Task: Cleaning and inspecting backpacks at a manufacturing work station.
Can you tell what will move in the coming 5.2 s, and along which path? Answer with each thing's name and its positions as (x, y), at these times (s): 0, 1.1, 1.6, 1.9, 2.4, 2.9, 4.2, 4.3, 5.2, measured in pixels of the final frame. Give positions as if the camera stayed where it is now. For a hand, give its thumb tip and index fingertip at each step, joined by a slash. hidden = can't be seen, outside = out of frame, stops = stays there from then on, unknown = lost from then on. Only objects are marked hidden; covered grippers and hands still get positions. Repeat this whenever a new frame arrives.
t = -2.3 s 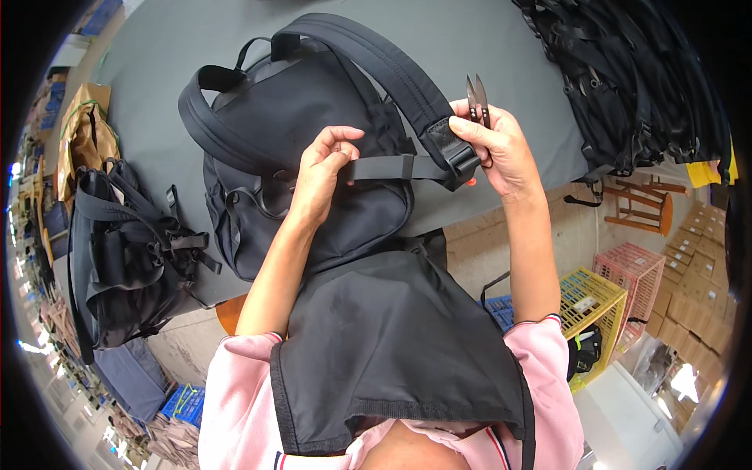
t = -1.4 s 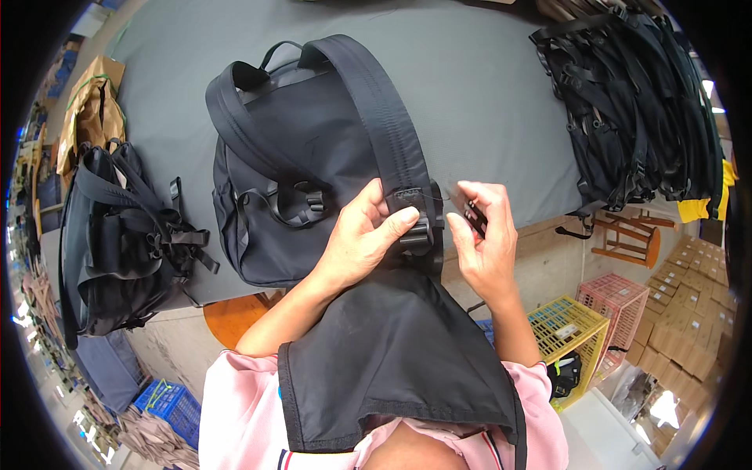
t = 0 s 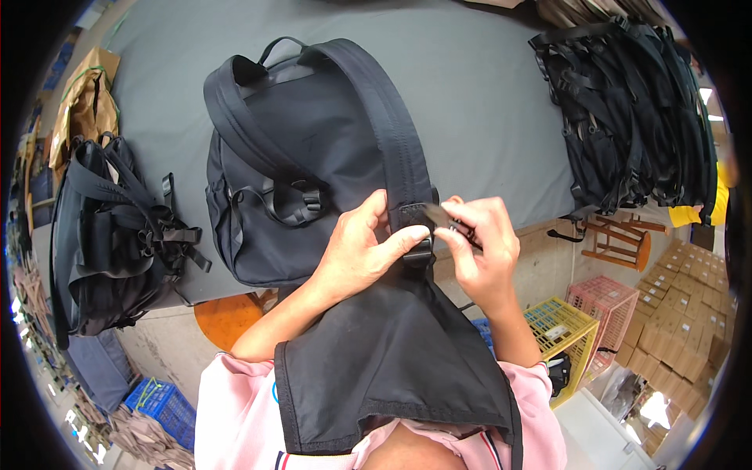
black backpack: (315, 170) (316, 165) (318, 161) (316, 162) (318, 156) (330, 170) (329, 166) stops
thread snips with orange cord: (452, 224) (448, 177) (448, 208) (455, 209) (491, 223) (480, 212) (483, 238) stops
left hand: (423, 228)/(402, 220) (416, 238)/(411, 211) (414, 232)/(414, 203) (416, 232)/(416, 203) (446, 196)/(425, 151) (419, 113)/(408, 89) (450, 224)/(446, 212) (450, 225)/(448, 212) (445, 231)/(445, 222)
right hand: (440, 224)/(452, 202) (434, 181)/(429, 174) (441, 213)/(450, 194) (448, 212)/(458, 196) (468, 220)/(480, 191) (460, 212)/(459, 215) (468, 232)/(481, 217) stops

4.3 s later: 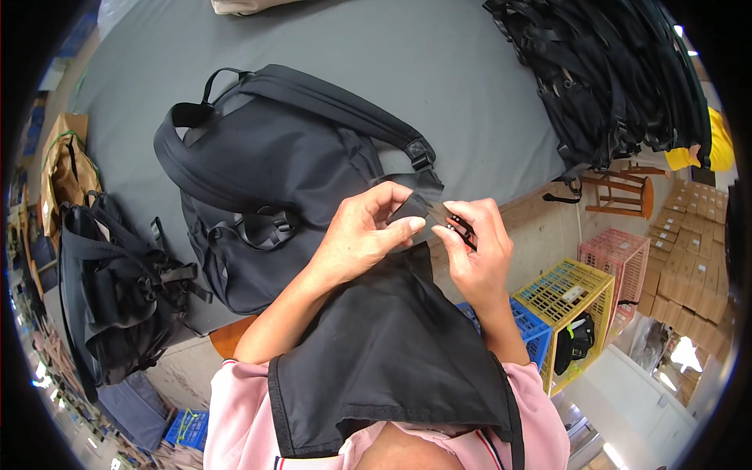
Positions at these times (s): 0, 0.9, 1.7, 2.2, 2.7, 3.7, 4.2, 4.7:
black backpack: (286, 188) (284, 187) (284, 185) (283, 186) (282, 186) (280, 186) (300, 197) (283, 174)
thread snips with orange cord: (456, 226) (458, 225) (450, 217) (452, 232) (451, 222) (435, 224) (438, 196) (415, 159)
left hand: (421, 220)/(419, 207) (418, 228)/(419, 217) (417, 226)/(418, 216) (417, 223)/(417, 213) (413, 225)/(417, 197) (390, 186)/(393, 189) (365, 80)/(375, 67) (373, 184)/(360, 182)
right hand: (438, 226)/(448, 209) (441, 226)/(451, 210) (437, 226)/(443, 210) (437, 235)/(448, 218) (425, 224)/(433, 194) (429, 231)/(438, 213) (416, 194)/(414, 186) (398, 161)/(389, 156)

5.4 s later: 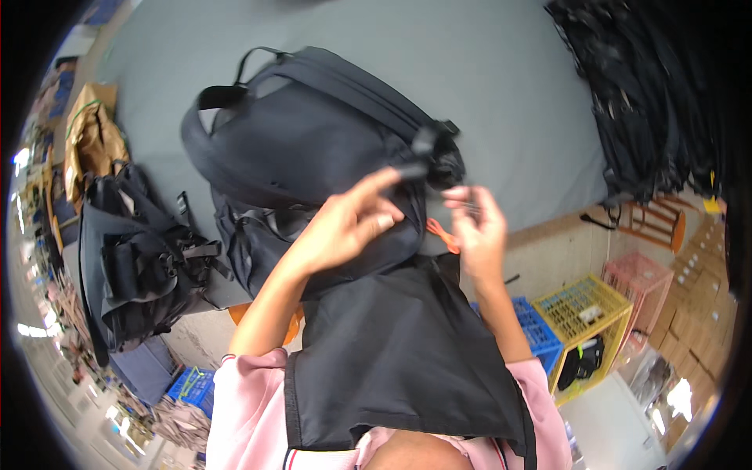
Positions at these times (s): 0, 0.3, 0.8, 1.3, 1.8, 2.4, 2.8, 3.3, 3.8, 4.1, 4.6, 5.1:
black backpack: (315, 170) (308, 176) (276, 184) (287, 172) (311, 169) (214, 103) (376, 91) outside (554, 39) (514, 70) (492, 52) (530, 86)
thread snips with orange cord: (470, 210) (490, 133) (459, 58) (445, 54) (441, 138) (483, 63) (607, 174) (725, 178) (667, 161) (597, 192) (597, 132) (594, 200)
left hand: (390, 218)/(400, 176) (188, 130)/(157, 127) (162, 186)/(178, 154) (212, 171)/(201, 137) (215, 159)/(182, 131) (131, 166)/(110, 148) (196, 58)/(207, 29) unknown
right hand: (456, 210)/(451, 195) (472, 125)/(464, 109) (420, 73)/(408, 64) (417, 58)/(410, 54) (412, 159)/(419, 125) (421, 58)/(439, 15) (580, 165)/(576, 167) (716, 146)/(708, 152) (664, 143)/(654, 132) (590, 178)/(584, 173) (580, 119)/(582, 131) (581, 191)/(586, 200)

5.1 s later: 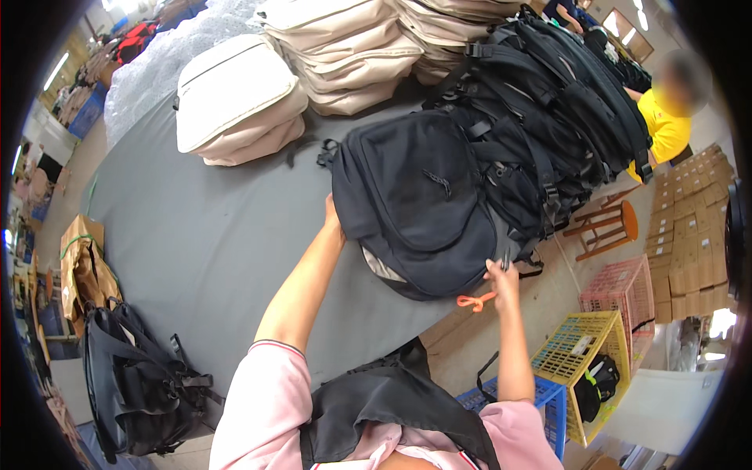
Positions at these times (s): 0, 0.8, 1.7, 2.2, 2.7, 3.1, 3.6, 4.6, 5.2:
black backpack: (421, 200) (399, 180) stops
black backpack: (135, 385) (135, 385) (259, 321) (293, 302) (305, 294) (284, 302) (278, 299) stops
thread snips with orange cord: (505, 261) hidden (343, 230) (307, 240) (298, 186) (264, 204) (258, 225) (265, 223) (257, 212)
left hand: (351, 189)/(362, 191) (164, 289)/(132, 274) (325, 329)/(301, 305) (385, 340)/(369, 312) (330, 318)/(334, 298) (238, 212)/(247, 208) (238, 230)/(236, 212) (237, 230)/(233, 214) (242, 244)/(233, 210)
right hand: (491, 261)/(499, 265) (501, 239)/(508, 238) (323, 237)/(320, 244) (294, 252)/(297, 258) (290, 203)/(293, 198) (257, 218)/(255, 212) (257, 234)/(255, 216) (267, 229)/(263, 218) (251, 216)/(248, 204)

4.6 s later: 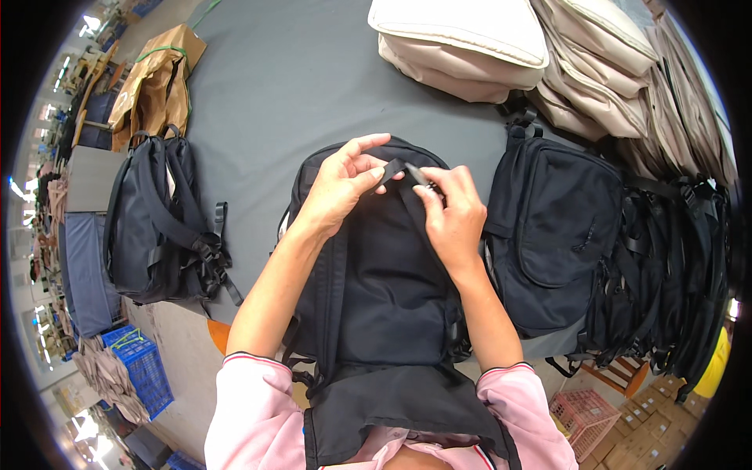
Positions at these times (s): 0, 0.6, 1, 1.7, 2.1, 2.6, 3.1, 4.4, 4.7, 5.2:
black backpack: (376, 261) (378, 261) (365, 258) (360, 266) (362, 263) (358, 264) (358, 270) stops
thread snips with orange cord: (425, 181) (421, 159) (407, 144) (413, 147) (406, 130) (387, 149) (377, 152) (371, 154) (380, 156) (385, 155)
left hand: (388, 166)/(388, 137) (382, 185)/(396, 138) (363, 125)/(362, 130) (377, 129)/(377, 127) (338, 152)/(352, 140) (350, 151)/(349, 136) stops
right hand: (422, 188)/(427, 174) (411, 159)/(417, 143) (388, 159)/(385, 153) (403, 154)/(407, 136) (387, 141)/(389, 134) (386, 157)/(389, 140) (383, 160)/(380, 146) (379, 159)/(374, 145) (384, 162)/(381, 148) (385, 160)/(385, 144)

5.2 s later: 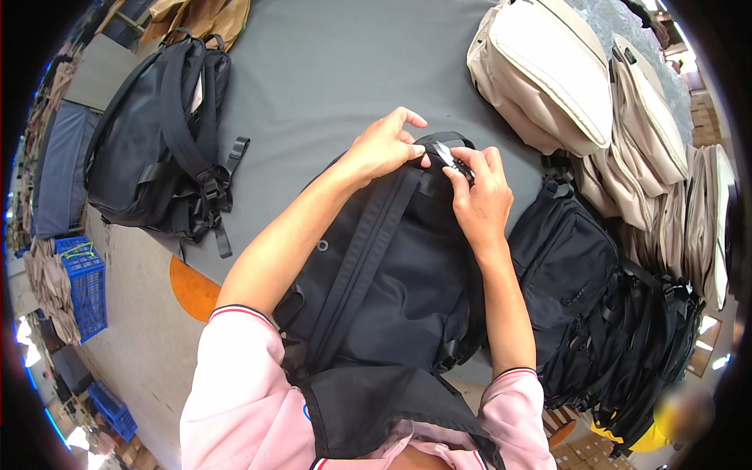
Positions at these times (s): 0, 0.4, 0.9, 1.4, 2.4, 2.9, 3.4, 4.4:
black backpack: (383, 264) (387, 268) (382, 255) (397, 251) (389, 268) (389, 268) (395, 261) (392, 257)
thread snips with orange cord: (455, 163) (439, 153) (437, 156) (473, 143) (446, 164) (461, 157) (474, 169) (485, 187)
left hand: (416, 147)/(418, 128) (417, 150)/(420, 126) (419, 150)/(421, 122) (427, 149)/(416, 133) (422, 156)/(421, 151) (418, 154)/(418, 148) (428, 140)/(420, 137) (383, 131)/(374, 116)
right hand: (452, 167)/(459, 153) (450, 158)/(449, 150) (445, 165)/(447, 153) (457, 147)/(466, 138) (449, 171)/(456, 157) (454, 162)/(461, 150) (463, 169)/(464, 164) (480, 191)/(484, 188)

